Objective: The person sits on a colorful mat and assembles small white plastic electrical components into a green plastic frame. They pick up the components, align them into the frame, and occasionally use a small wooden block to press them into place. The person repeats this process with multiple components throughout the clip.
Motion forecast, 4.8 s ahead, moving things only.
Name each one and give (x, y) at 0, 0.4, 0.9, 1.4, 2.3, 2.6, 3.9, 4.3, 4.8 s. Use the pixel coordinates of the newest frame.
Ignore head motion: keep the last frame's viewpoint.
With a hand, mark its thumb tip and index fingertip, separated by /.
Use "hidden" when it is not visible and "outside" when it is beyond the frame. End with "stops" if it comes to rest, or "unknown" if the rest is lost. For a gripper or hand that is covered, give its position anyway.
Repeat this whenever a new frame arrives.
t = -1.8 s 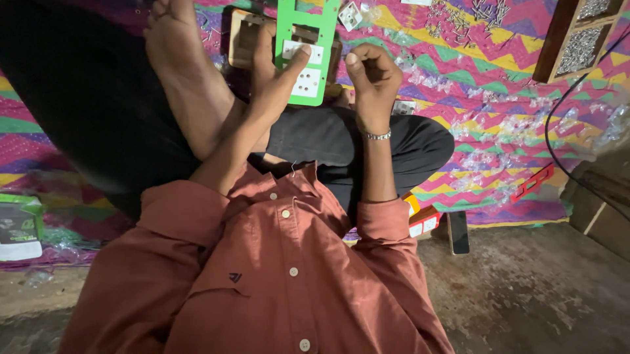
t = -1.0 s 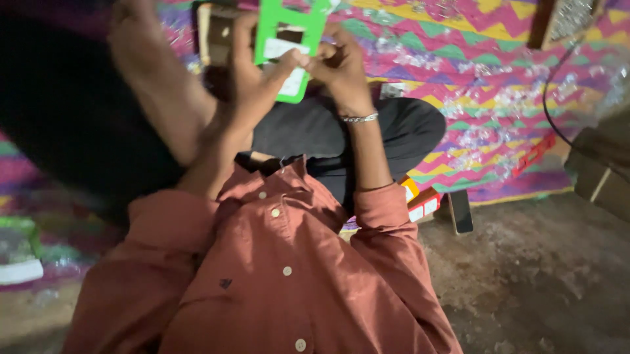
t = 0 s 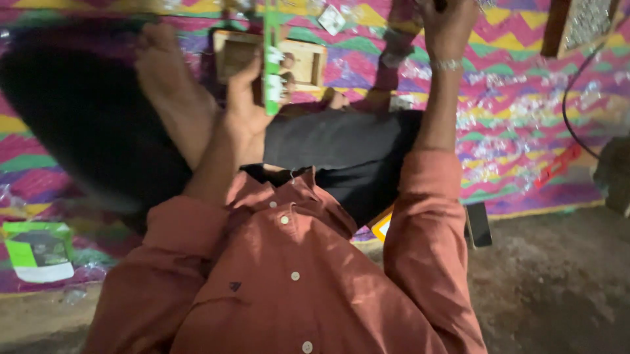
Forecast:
green plastic switch frame: (272, 57) (286, 61) (294, 60) (293, 59) (287, 60) (289, 59) (295, 69) (297, 68) (292, 72)
left hand: (256, 55)/(279, 45) (275, 62)/(293, 40) (283, 64)/(298, 34) (285, 63)/(294, 32) (279, 59)/(290, 34) (281, 60)/(295, 29) (285, 70)/(297, 39) (289, 71)/(304, 41) (280, 71)/(298, 40)
right hand: outside (300, 73)/(302, 66) (303, 70)/(306, 67) (302, 60)/(304, 64) (296, 64)/(297, 62) (300, 64)/(302, 57) (304, 81)/(304, 73) (307, 78)/(309, 72) (302, 80)/(303, 73)

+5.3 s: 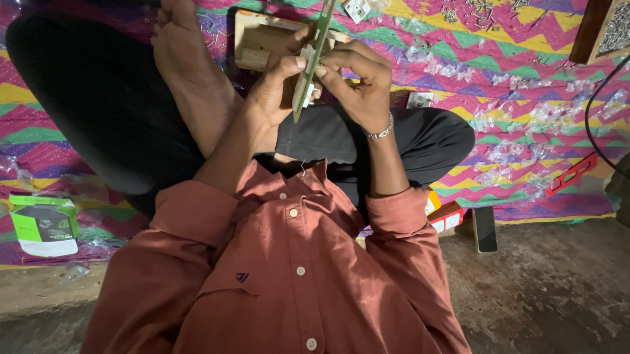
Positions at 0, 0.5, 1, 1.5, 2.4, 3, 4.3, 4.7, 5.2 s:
green plastic switch frame: (312, 61) (313, 59) (318, 54) (312, 50) (313, 51) (304, 51) (303, 55) (304, 52) (305, 47)
left hand: (302, 60)/(323, 30) (303, 61)/(321, 25) (303, 59)/(320, 24) (300, 57)/(311, 25) (300, 58)/(318, 27) (290, 53)/(317, 34) (287, 54)/(305, 50) (292, 52)/(312, 42) (290, 52)/(311, 40)
right hand: (320, 68)/(324, 63) (321, 60)/(325, 63) (334, 42)/(328, 57) (333, 54)/(330, 68) (320, 59)/(317, 57) (312, 53)/(316, 49) (313, 42)/(322, 58) (313, 55)/(312, 52) (314, 49)/(319, 55)

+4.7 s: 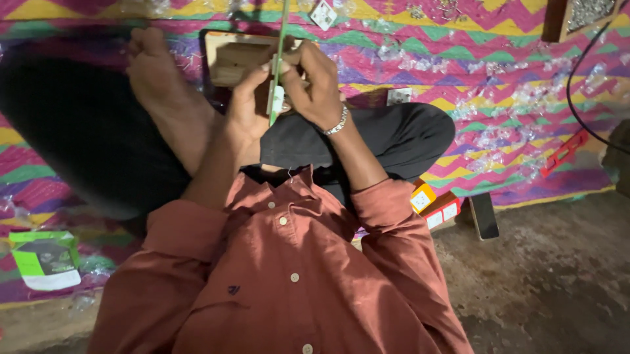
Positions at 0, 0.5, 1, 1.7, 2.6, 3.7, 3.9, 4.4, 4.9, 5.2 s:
green plastic switch frame: (278, 63) (279, 58) (310, 58) (291, 50) (302, 51) (300, 48) (305, 56) (304, 47) (298, 50) (291, 54)
white switch module: hidden hidden hidden (317, 49) (294, 62) (279, 62) (284, 68) (281, 66) (264, 66) (260, 64)
left hand: (266, 65)/(284, 52) (264, 65)/(284, 50) (300, 89)/(282, 32) (292, 81)/(276, 24) (294, 82)/(287, 41) (296, 75)/(258, 35) (295, 83)/(267, 39) (290, 77)/(269, 32) (278, 63)/(256, 13) (236, 56)/(224, 12)

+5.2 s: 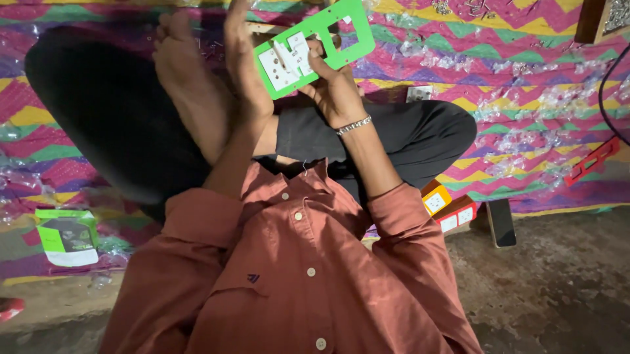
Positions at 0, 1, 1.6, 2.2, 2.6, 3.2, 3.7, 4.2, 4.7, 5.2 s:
green plastic switch frame: (313, 47) (304, 39) (275, 54) (265, 36) (272, 39) (277, 47) (275, 51) (277, 53) (324, 84) (327, 84)
white switch module: (282, 56) (290, 96) (287, 101) (362, 41) (400, 77) (357, 53) (364, 46) (358, 51) (349, 76) (340, 86)
left hand: (259, 47)/(250, 2) (283, 35)/(285, 28) (264, 36)/(258, 32) (248, 27)/(247, 14) (258, 33)/(258, 21) (263, 33)/(259, 15) (262, 37)/(259, 23) (265, 38)/(261, 31) (321, 63)/(311, 66) (323, 61)/(313, 66)
right hand: (312, 54)/(305, 47) (315, 62)/(325, 52) (304, 99)/(308, 93) (368, 43)/(366, 31) (399, 28)/(388, 32) (391, 32)/(373, 14) (368, 52)/(381, 23) (370, 48)/(376, 25) (351, 72)/(356, 55) (341, 84)/(348, 55)

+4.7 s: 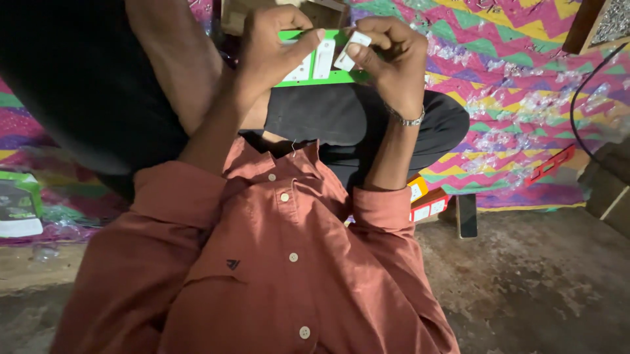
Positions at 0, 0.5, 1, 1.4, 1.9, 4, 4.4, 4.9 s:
white switch module: (351, 51) (341, 61) (346, 59) (349, 66) (346, 66) (316, 57) stops
left hand: (319, 32)/(308, 35) (322, 31)/(310, 35) (327, 30)/(316, 33) (332, 35)/(320, 34) (334, 35)/(322, 37) (310, 84)/(311, 14) (308, 83)/(309, 16) (302, 72)/(311, 30)
right hand: (351, 47)/(358, 29) (339, 60)/(351, 28) (349, 87)/(359, 35) (357, 85)/(361, 45) (349, 88)/(365, 44) outside outside (356, 26)/(359, 19)

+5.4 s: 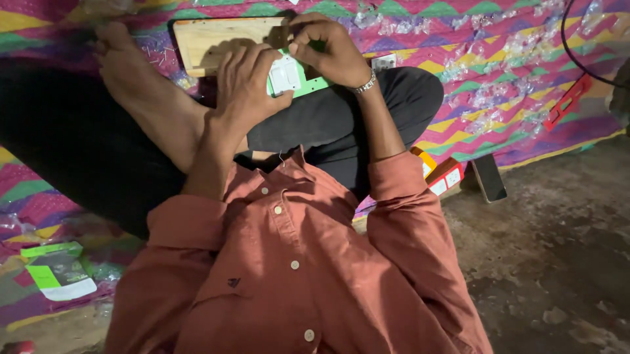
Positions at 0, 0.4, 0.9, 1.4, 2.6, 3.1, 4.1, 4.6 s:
green plastic switch frame: (295, 77) (294, 74) (291, 75) (284, 75) (293, 76) (291, 63) (295, 62) (300, 72)
left hand: (286, 89)/(277, 56) (286, 87)/(279, 55) (285, 88)/(277, 57) (281, 85)/(273, 55) (281, 96)/(270, 62) (280, 79)/(269, 43) (287, 86)/(272, 41) (289, 86)/(278, 53)
right hand: (292, 51)/(297, 50) (287, 57)/(297, 58) (283, 60)/(287, 53) (283, 59)/(289, 54) outside outside (314, 24)/(319, 24) (300, 47)/(298, 42)

